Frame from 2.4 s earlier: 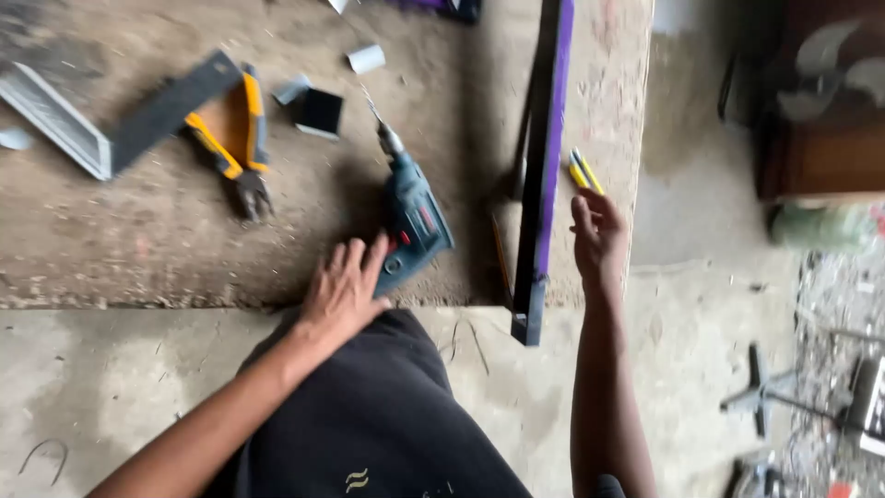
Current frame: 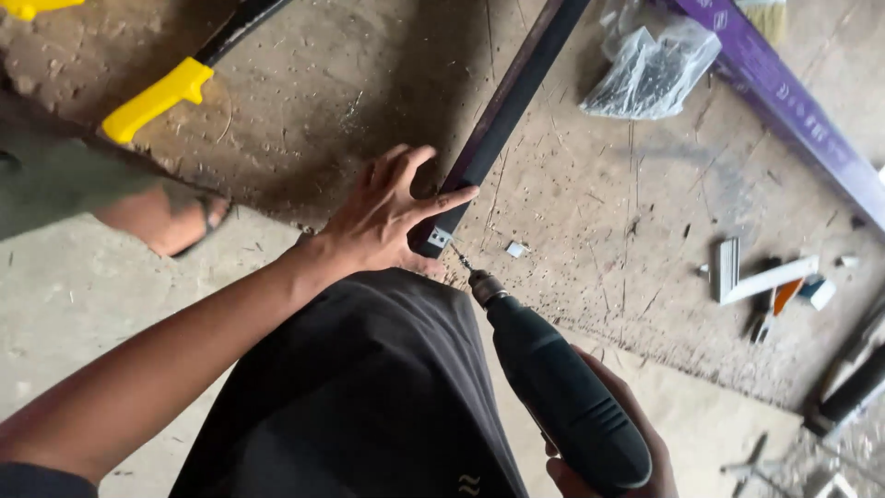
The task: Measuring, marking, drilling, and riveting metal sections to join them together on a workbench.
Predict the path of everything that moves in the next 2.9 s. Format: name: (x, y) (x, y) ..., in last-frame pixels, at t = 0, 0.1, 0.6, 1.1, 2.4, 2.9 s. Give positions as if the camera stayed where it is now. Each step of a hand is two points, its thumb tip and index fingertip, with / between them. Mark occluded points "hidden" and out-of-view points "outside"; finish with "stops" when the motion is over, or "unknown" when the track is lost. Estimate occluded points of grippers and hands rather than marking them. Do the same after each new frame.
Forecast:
dark teal electric drill: (560, 387) (538, 390) (493, 394) (491, 399) (464, 366) (470, 388)
black metal bar with purple film: (505, 111) (496, 117) (485, 148) (484, 152) (473, 161) (474, 149)
left hand: (439, 275)/(467, 185) (437, 282)/(468, 193) (431, 290)/(460, 199) (430, 287)/(461, 198) (422, 285)/(453, 195) (417, 282)/(455, 194)
right hand: (534, 455)/(562, 354) (531, 465)/(552, 359) (469, 457)/(516, 365) (463, 464)/(514, 366) (442, 428)/(480, 315) outside/(465, 356)

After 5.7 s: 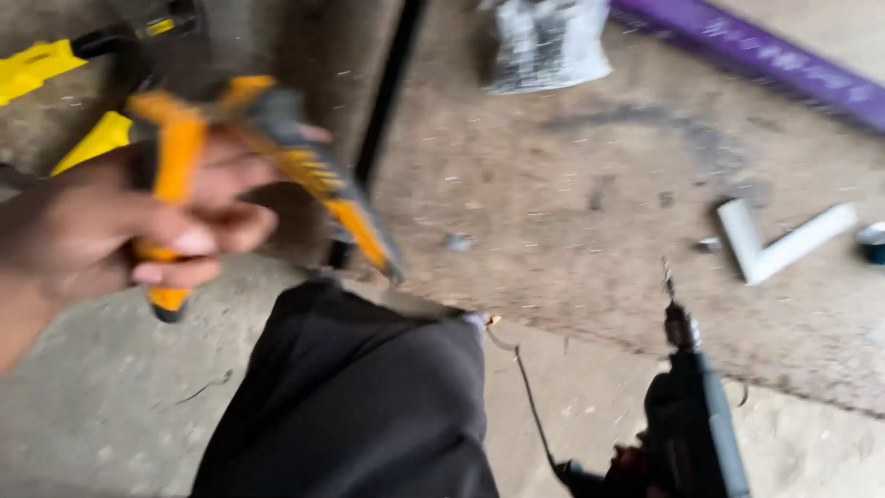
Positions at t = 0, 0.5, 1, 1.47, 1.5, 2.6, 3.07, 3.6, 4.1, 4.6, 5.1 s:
dark teal electric drill: hidden (448, 421) (371, 411) (345, 404) (346, 404) (347, 417) (351, 401) (354, 400) (357, 398) (345, 383) (291, 370)
orange and grey pliers: (228, 152) outside (277, 194) (270, 206) (272, 205) (182, 176) (199, 177) (257, 188) (270, 196) (273, 201) (284, 214)
left hand: (210, 246)/(304, 170) outside/(1, 123) (188, 177)/(255, 142) (199, 204)/(259, 170) (200, 208)/(261, 171) (131, 202)/(179, 198) (150, 220)/(129, 205) (200, 217)/(200, 193) (217, 210)/(218, 187) (223, 187)/(268, 161) (222, 199)/(266, 161)

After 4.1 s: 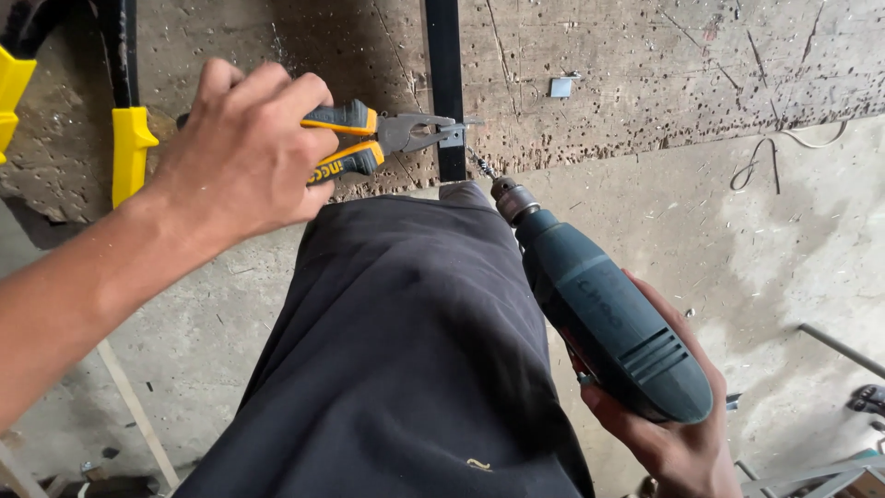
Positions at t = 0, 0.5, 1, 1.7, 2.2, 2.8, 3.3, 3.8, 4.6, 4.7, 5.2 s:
dark teal electric drill: (608, 315) (602, 310) (560, 326) (562, 318) (568, 324) (532, 325) (523, 331) (521, 358) (857, 42) outside outside
orange and grey pliers: (353, 138) (354, 139) (346, 142) (341, 144) (334, 143) (340, 144) (341, 148) (335, 132) (624, 145) (691, 122) outside
small metal angle bracket with holes: (451, 136) (448, 136) (453, 145) (453, 149) (453, 149) (453, 150) (453, 160) (447, 153) (648, 70) (693, 47) (732, 27)
left hand: (323, 183)/(311, 155) (316, 152)/(355, 95) (319, 167)/(349, 95) (312, 125)/(349, 95) (311, 126)/(348, 96) (308, 133)/(350, 99) (316, 128)/(354, 100) (306, 117)/(349, 92) (578, 214)/(603, 151) (653, 186)/(665, 155) (855, 75)/(829, 66)
right hand: (584, 393)/(624, 278) (579, 398)/(614, 272) (507, 409)/(576, 285) (508, 398)/(569, 267) (501, 404)/(573, 275) (491, 393)/(530, 261) (507, 407)/(518, 247) (462, 467)/(532, 273) outside/(860, 38) outside outside/(856, 30)

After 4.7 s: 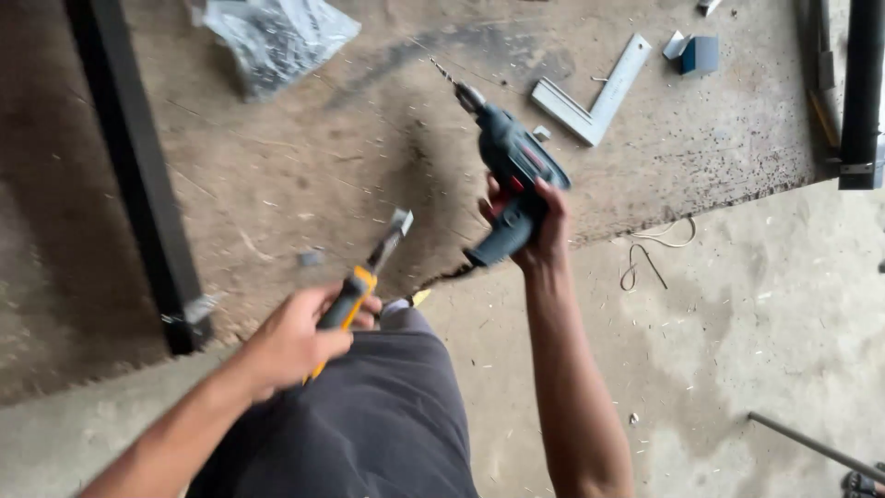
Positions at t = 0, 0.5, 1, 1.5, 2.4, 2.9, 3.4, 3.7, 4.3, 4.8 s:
dark teal electric drill: (520, 169) (519, 149) (519, 149) (519, 149) (508, 157) (423, 234) (292, 351) (175, 456) (131, 459) hidden
orange and grey pliers: (359, 284) (433, 199) (203, 426) outside (76, 237) (77, 226) stops
black metal bar with purple film: (138, 166) (138, 166) (138, 166) (138, 166) (138, 166) (165, 209) (185, 221) stops
small metal angle bracket with holes: (401, 220) (441, 200) stops
left hand: (343, 336)/(367, 306) (426, 248)/(426, 240) (222, 473)/(241, 438) outside (103, 258)/(63, 244) (177, 326)/(168, 316) (167, 319)/(173, 309) (176, 319)/(189, 296) (170, 318)/(188, 295) (190, 320)/(189, 297)
right hand: (537, 182)/(508, 169) (508, 241)/(482, 205) (239, 311)/(219, 302) (183, 364)/(160, 333) (527, 177)/(522, 176) unknown

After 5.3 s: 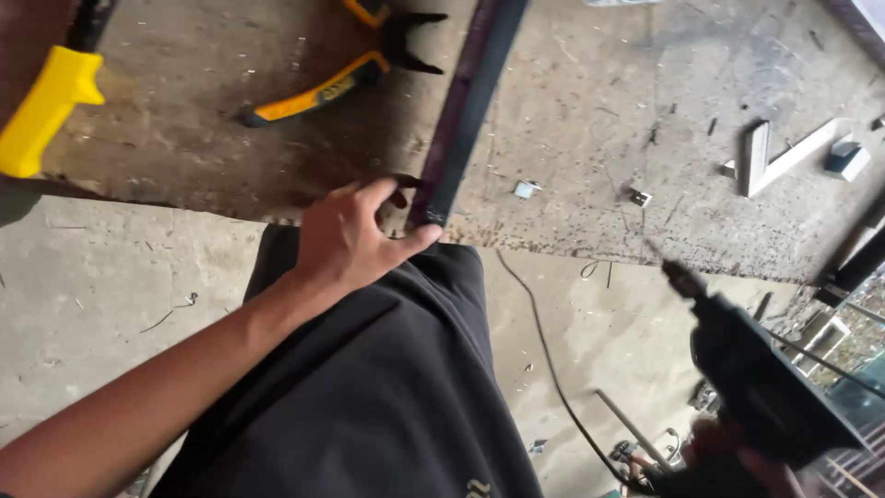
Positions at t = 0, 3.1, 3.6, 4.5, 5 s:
dark teal electric drill: hidden (776, 450) (856, 434) outside outside
black metal bar with purple film: (470, 104) outside hidden hidden hidden
black metal bar with purple film and bracket: (857, 263) (633, 19) (667, 48) (599, 158) (617, 220)
small metal angle bracket with holes: (639, 198) (639, 198) (615, 209) (688, 232) (688, 232)
left hand: (435, 230)/(397, 193) (735, 165)/(697, 179) (623, 223)/(648, 208) (621, 205)/(670, 154) (636, 246)/(671, 210)

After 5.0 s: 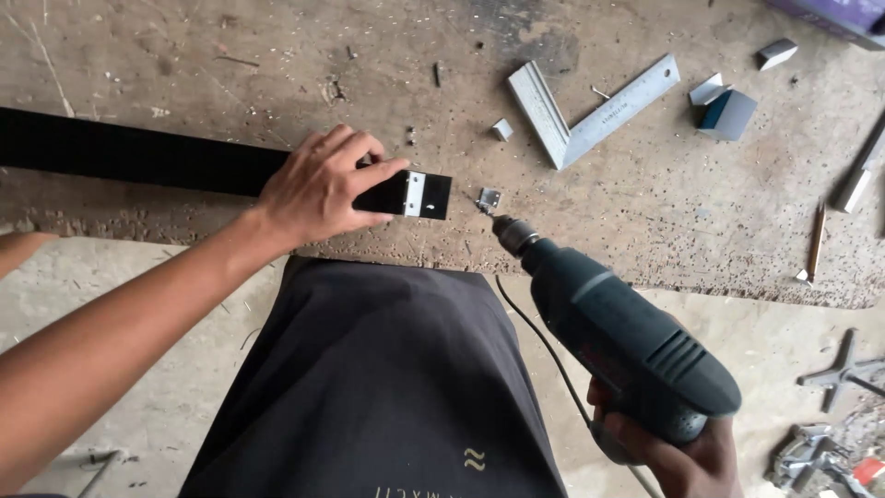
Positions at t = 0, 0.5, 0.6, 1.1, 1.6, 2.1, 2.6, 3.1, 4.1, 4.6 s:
dark teal electric drill: (622, 339) (496, 311) (487, 311) (498, 310) (498, 308) (454, 334) (447, 304) (446, 301) (485, 297) (485, 298)
black metal bar with purple film and bracket: (207, 163) (187, 125) (185, 131) (204, 135) (196, 149) (208, 150) (226, 134) (170, 97) (190, 129) (195, 134)
left hand: (387, 222)/(402, 165) (389, 214)/(404, 154) (388, 215)/(401, 156) (398, 220)/(405, 156) (400, 217)/(398, 153) (398, 222)/(400, 161) (393, 228)/(402, 162) (397, 232)/(394, 125) (399, 217)/(403, 162) (403, 222)/(407, 165)
right hand: (615, 425)/(651, 338) (488, 380)/(521, 285) (485, 376)/(515, 286) (489, 382)/(522, 289) (494, 379)/(526, 285) (511, 410)/(478, 292) (461, 356)/(467, 265) (472, 378)/(459, 263) (529, 364)/(507, 253) (534, 361)/(505, 254)

